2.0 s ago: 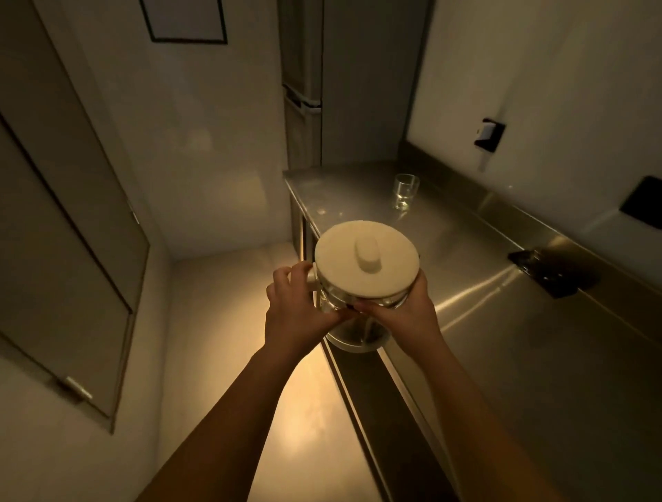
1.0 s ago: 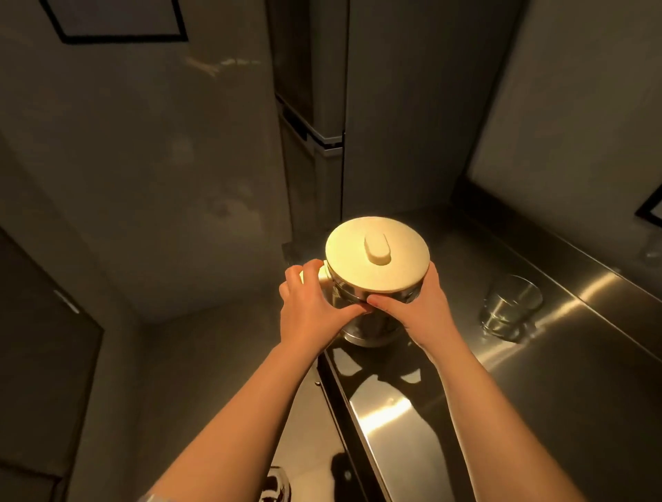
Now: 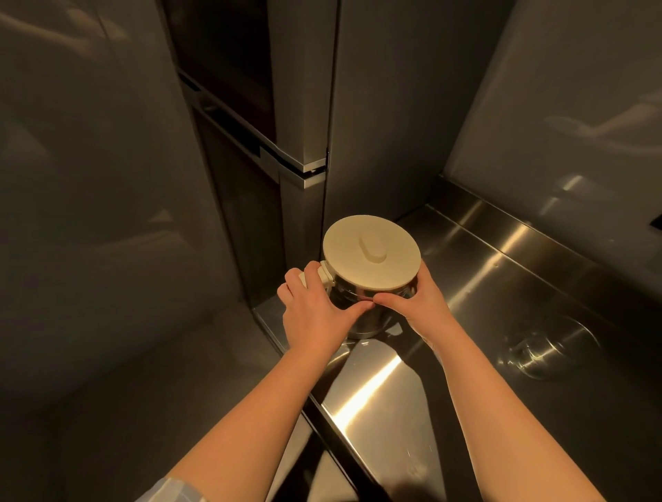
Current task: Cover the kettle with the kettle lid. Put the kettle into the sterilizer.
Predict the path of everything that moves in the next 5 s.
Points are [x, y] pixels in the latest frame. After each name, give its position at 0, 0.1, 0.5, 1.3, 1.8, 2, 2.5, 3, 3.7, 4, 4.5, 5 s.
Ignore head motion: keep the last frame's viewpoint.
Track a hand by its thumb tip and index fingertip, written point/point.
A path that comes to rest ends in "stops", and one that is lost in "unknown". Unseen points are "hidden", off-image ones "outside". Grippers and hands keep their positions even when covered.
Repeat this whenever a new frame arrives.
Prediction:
steel-framed glass lower sterilizer door: [253, 217] [253, 217] [253, 217] [253, 217] [253, 217] [253, 217] [253, 217] [253, 217] [239, 217] [231, 216] [183, 224] [147, 229]
left hand: [371, 297]/[318, 261] [372, 296]/[318, 261] [376, 295]/[320, 261] [319, 269]/[281, 232] [181, 251]/[146, 221] [126, 237]/[100, 207] [109, 180]/[111, 157] [185, 132]/[192, 112] [215, 131]/[220, 123] [213, 129]/[217, 124] [158, 152]/[169, 142] [132, 133]/[154, 117]
right hand: [372, 296]/[400, 248] [374, 294]/[401, 247] [376, 290]/[403, 247] [365, 271]/[384, 224] [213, 255]/[224, 213] [155, 242]/[168, 208] [131, 193]/[149, 175] [193, 134]/[207, 117] [212, 143]/[220, 123] [211, 143]/[215, 126] [169, 157]/[176, 148] [152, 153]/[164, 124]

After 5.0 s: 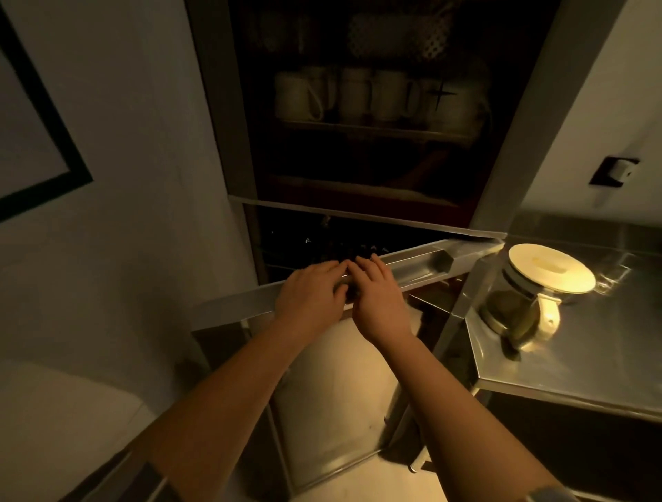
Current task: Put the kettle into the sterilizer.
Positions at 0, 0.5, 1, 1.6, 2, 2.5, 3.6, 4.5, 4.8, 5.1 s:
glass kettle with cream handle: [528, 306] [528, 306] [528, 306] [528, 306] [528, 306] [528, 306] [528, 306] [560, 325] stops
round cream kettle lid: [551, 267] [551, 267] [551, 267] [551, 267] [551, 267] [551, 267] [551, 267] [551, 267] [583, 293] [582, 292]
steel-framed glass lower sterilizer door: [336, 378] [345, 413] [360, 419] [421, 464] outside outside [456, 361] stops
left hand: [347, 280]/[348, 254] [357, 312]/[379, 302] [378, 343]/[404, 308] [444, 389]/[455, 317] [512, 420]/[493, 330] [541, 432]/[507, 337] [572, 300]/[558, 272] [610, 328]/[612, 304] [577, 322]/[572, 271] [577, 320]/[567, 277]
right hand: [353, 290]/[349, 257] [376, 290]/[373, 282] [402, 300]/[408, 278] [442, 332]/[448, 306] [489, 348]/[486, 310] [507, 352]/[499, 317] [544, 306]/[565, 299] [601, 337]/[627, 336] [581, 306]/[635, 285] [577, 303]/[618, 284]

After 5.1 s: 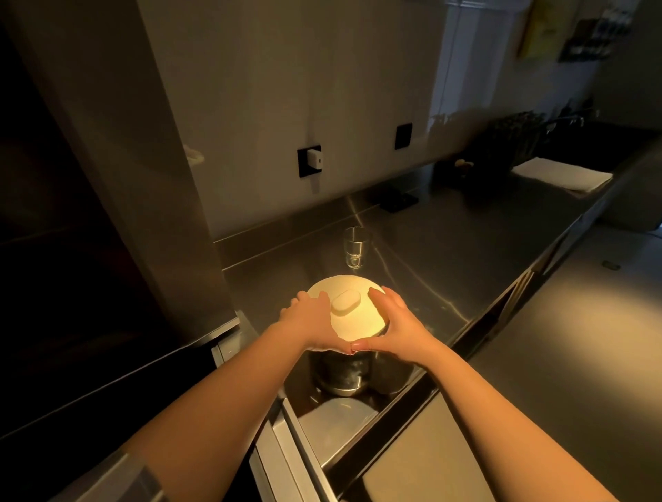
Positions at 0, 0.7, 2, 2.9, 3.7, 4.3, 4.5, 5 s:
round cream kettle lid: [345, 305] [350, 302] outside outside outside outside stops
left hand: [358, 350]/[328, 298] [369, 353]/[323, 274] outside outside outside outside outside outside
right hand: [348, 340]/[364, 287] [349, 360]/[374, 279] outside outside outside outside outside outside

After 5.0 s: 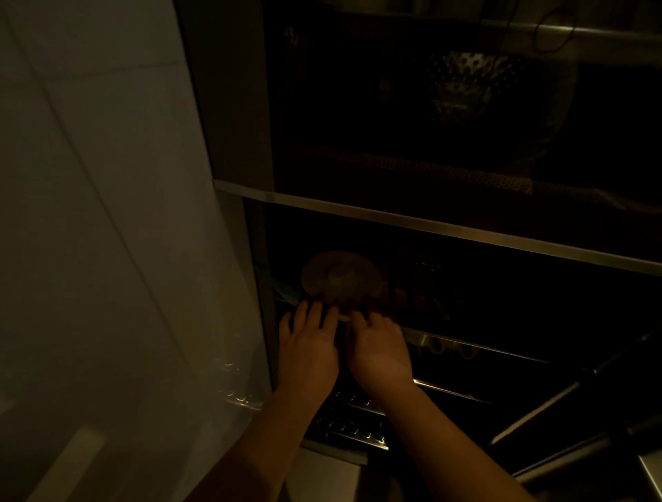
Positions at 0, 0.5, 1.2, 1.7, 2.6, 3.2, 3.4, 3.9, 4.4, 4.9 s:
glass kettle with cream handle: outside outside outside outside outside outside hidden hidden outside [487, 458]
left hand: [329, 343]/[333, 316] [338, 364]/[325, 322] outside outside outside unknown
right hand: [350, 347]/[352, 324] [368, 369]/[376, 316] outside outside outside unknown

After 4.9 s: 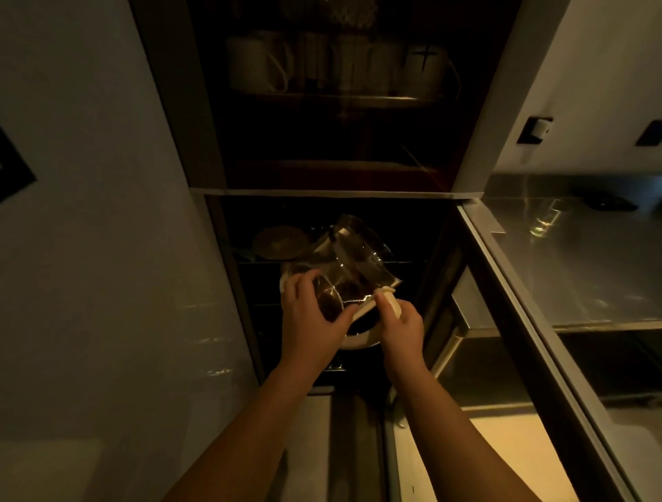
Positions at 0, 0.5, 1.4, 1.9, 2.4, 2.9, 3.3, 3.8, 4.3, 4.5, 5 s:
glass kettle with cream handle: [341, 274] [360, 266] [368, 258] [371, 251] [370, 241] [366, 233] [361, 231] [363, 227] stops
left hand: [355, 306]/[322, 269] [341, 323]/[318, 314] [367, 293]/[357, 275] [380, 282]/[371, 275] [380, 264]/[372, 256] [375, 254]/[369, 238] [369, 258]/[353, 218] [371, 271]/[368, 239] [370, 275]/[377, 242] [363, 269]/[362, 243] [365, 264]/[361, 245]
right hand: [380, 293]/[379, 298] [391, 302]/[380, 304] [360, 324]/[370, 294] [360, 304]/[367, 280] [360, 290]/[368, 264] [361, 272]/[360, 256] [373, 257]/[379, 239] [379, 239]/[391, 224] [392, 266]/[389, 237] [392, 269]/[390, 241] [392, 270]/[388, 248]

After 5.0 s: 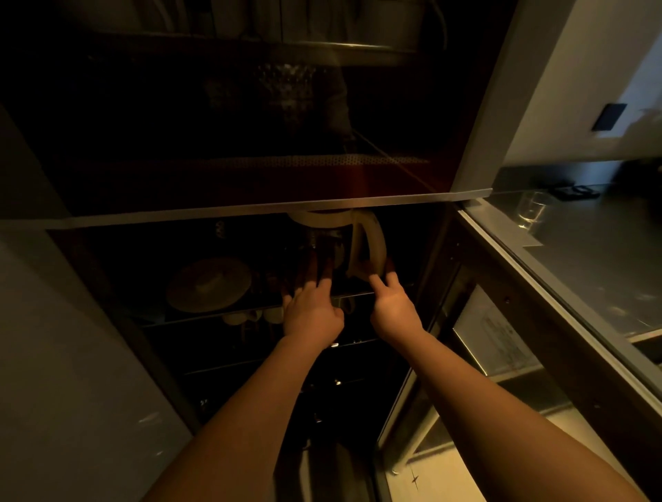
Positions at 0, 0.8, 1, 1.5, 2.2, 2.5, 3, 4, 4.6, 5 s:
glass kettle with cream handle: [331, 246] [347, 244] [347, 244] [347, 244] [347, 244] [347, 244] [347, 244] hidden hidden hidden
steel-framed glass lower sterilizer door: [517, 373] [517, 373] [517, 373] [517, 462] [451, 452] [371, 452] [307, 432] [302, 365] [301, 359] [298, 359]
left hand: [334, 302]/[326, 274] [366, 296]/[338, 244] [436, 262]/[391, 209] outside/[592, 283] [629, 411]/[555, 299] [512, 391]/[492, 293] [345, 320]/[387, 261] [289, 304]/[287, 238] [291, 302]/[284, 230] [301, 295]/[282, 234]
right hand: [373, 306]/[364, 274] [376, 287]/[378, 234] [418, 200]/[406, 143] [627, 324]/[565, 273] [563, 336]/[517, 289] [497, 329]/[462, 286] [416, 326]/[384, 282] [332, 298]/[315, 232] [321, 286]/[311, 226] [320, 289]/[310, 228]

